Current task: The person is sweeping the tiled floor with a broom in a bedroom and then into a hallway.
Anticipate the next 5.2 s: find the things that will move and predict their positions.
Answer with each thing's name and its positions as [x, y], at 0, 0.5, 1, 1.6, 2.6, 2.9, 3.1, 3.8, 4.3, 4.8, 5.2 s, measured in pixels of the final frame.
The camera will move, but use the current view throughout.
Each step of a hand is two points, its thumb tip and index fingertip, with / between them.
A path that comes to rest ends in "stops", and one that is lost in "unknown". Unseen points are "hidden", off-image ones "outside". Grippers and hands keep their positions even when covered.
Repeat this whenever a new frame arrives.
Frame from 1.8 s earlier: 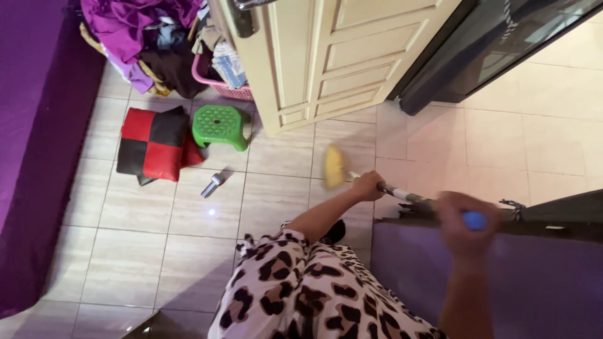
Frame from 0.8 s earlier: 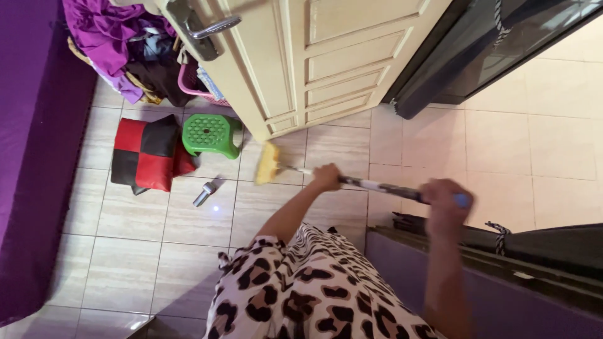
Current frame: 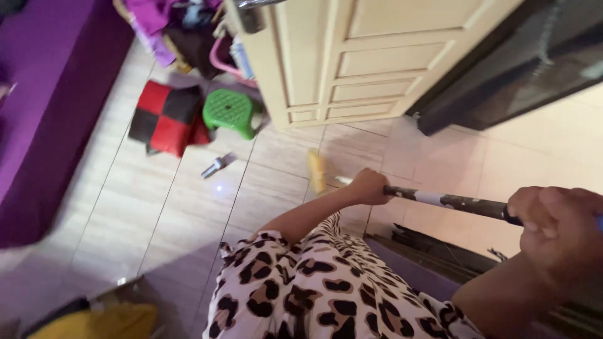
broom with yellow head: [398, 192] [318, 211] [405, 192] [376, 144] [471, 100] [392, 112] [393, 115] [544, 99] [547, 98] [528, 122] [580, 120]
left hand: [390, 196]/[380, 194] [310, 219]/[305, 218] [405, 197]/[405, 193] [359, 159]/[353, 154] [448, 133]/[435, 130] [370, 133]/[365, 132] [369, 132]/[364, 132] [513, 142]/[516, 129] [498, 124]/[483, 121] [488, 136]/[483, 133] [535, 135]/[528, 134]
right hand: [518, 209]/[519, 195] [388, 183]/[391, 193] [416, 197]/[422, 204] [493, 119]/[489, 129] outside [523, 80]/[512, 89] [494, 83]/[497, 97] outside outside outside outside

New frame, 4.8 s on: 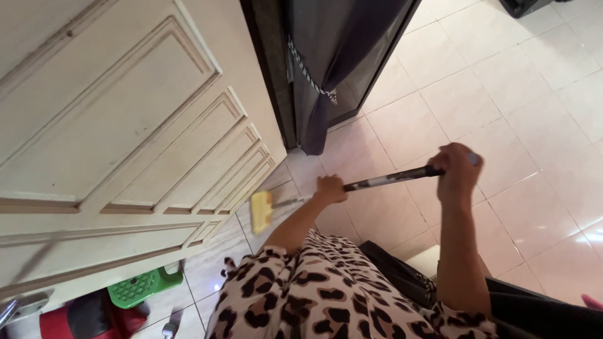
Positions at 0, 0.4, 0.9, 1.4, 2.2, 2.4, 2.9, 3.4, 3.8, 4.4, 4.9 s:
broom with yellow head: [352, 186] [383, 165] [408, 121] [443, 86] [426, 104] [445, 128] [418, 180] [389, 171] [389, 200] [338, 236] [370, 210]
left hand: [342, 192]/[337, 189] [372, 170]/[369, 169] [398, 132]/[397, 132] [428, 122]/[422, 120] [422, 119]/[418, 117] [431, 157]/[427, 154] [413, 206]/[400, 203] [391, 190]/[386, 182] [380, 223]/[375, 213] [323, 269]/[323, 273] [357, 212]/[358, 211]
right hand: [449, 146]/[443, 151] [494, 147]/[490, 157] [442, 98]/[446, 110] outside/[595, 21] [441, 89]/[449, 103] [525, 95]/[526, 114] [495, 125]/[489, 140] [379, 160]/[374, 178] [445, 243]/[414, 242] [399, 198]/[376, 206] [372, 250]/[350, 244]

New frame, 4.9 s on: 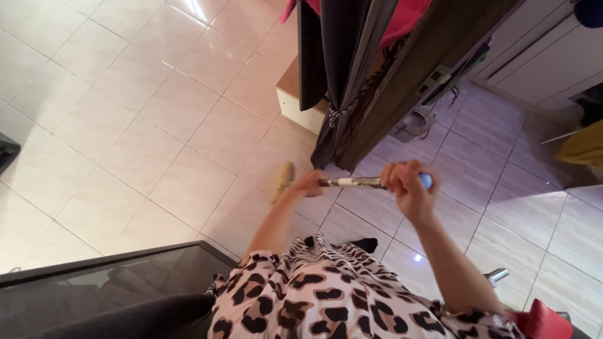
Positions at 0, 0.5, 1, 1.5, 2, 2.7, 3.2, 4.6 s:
broom with yellow head: [332, 182] [394, 194] [459, 167] [459, 166] [458, 187] [366, 209] [504, 230] [426, 240]
left hand: [323, 188]/[321, 188] [381, 201]/[377, 199] [449, 172]/[444, 170] [450, 167]/[440, 169] [442, 195]/[434, 196] [350, 216]/[344, 213] [494, 236]/[487, 232] [413, 244]/[407, 241]
right hand: [405, 169]/[408, 188] outside/[573, 190] [503, 190]/[510, 203] [509, 186]/[520, 193] outside [488, 210]/[486, 225] outside unknown

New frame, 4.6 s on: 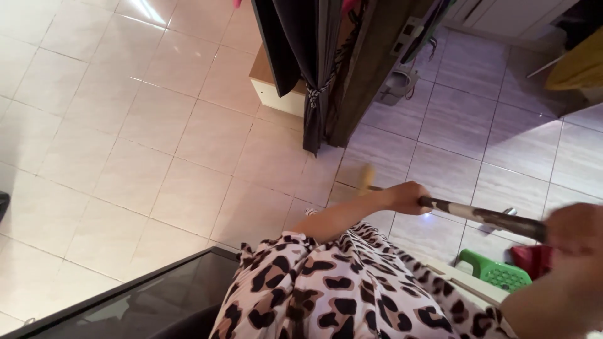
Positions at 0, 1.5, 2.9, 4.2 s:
broom with yellow head: [433, 202] [240, 150] [302, 151] [153, 157]
left hand: [422, 209]/[416, 207] [253, 136]/[248, 144] [322, 156]/[321, 156] [183, 158]/[179, 167]

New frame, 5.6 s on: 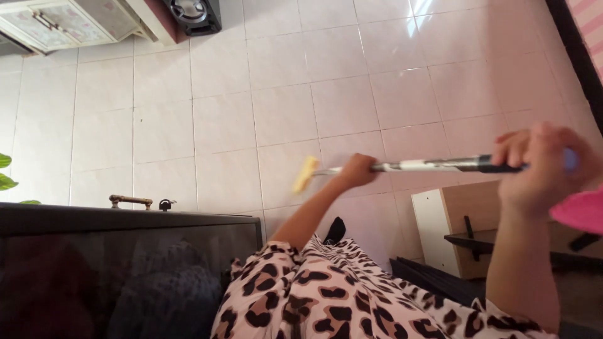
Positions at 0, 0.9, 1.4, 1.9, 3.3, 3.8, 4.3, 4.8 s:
broom with yellow head: [384, 167] [289, 158] [376, 105] [317, 69] [251, 30] [221, 64] [295, 4] outside
left hand: [376, 171]/[373, 171] [286, 157]/[284, 159] [377, 123]/[369, 123] [326, 100]/[326, 98] [278, 62]/[275, 68] [230, 85]/[229, 87] [314, 38]/[309, 41] [286, 39]/[285, 40]
right hand: [531, 129]/[524, 150] [346, 154]/[352, 163] [508, 33]/[501, 56] outside/[329, 5] outside [255, 10]/[260, 24] outside outside

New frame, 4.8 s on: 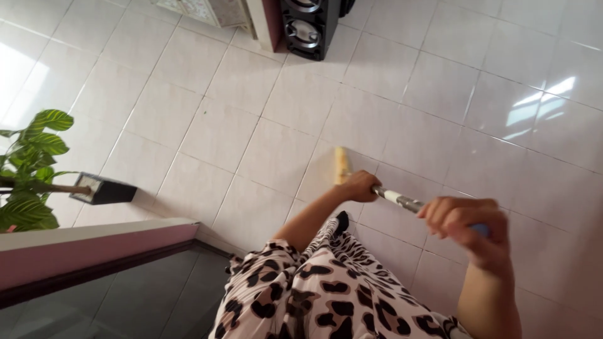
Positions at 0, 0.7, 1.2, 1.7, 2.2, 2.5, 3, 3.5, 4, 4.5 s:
broom with yellow head: [383, 192] [388, 146] [420, 147] [336, 135] [421, 117] [425, 100] [322, 77] [334, 53] [327, 16] [277, 37]
left hand: [376, 193]/[375, 192] [383, 152]/[375, 152] [423, 156]/[420, 151] [328, 144]/[330, 140] [416, 129]/[407, 130] [424, 121]/[423, 119] [319, 98]/[318, 100] [332, 73]/[329, 77] [346, 34]/[344, 35] [282, 63]/[283, 68]
right hand: [439, 226]/[440, 237] [561, 139]/[541, 164] [422, 128]/[421, 130] [419, 125]/[417, 138] outside/[585, 129] [466, 82]/[472, 88] [406, 32]/[404, 51] outside/[438, 21] outside outside

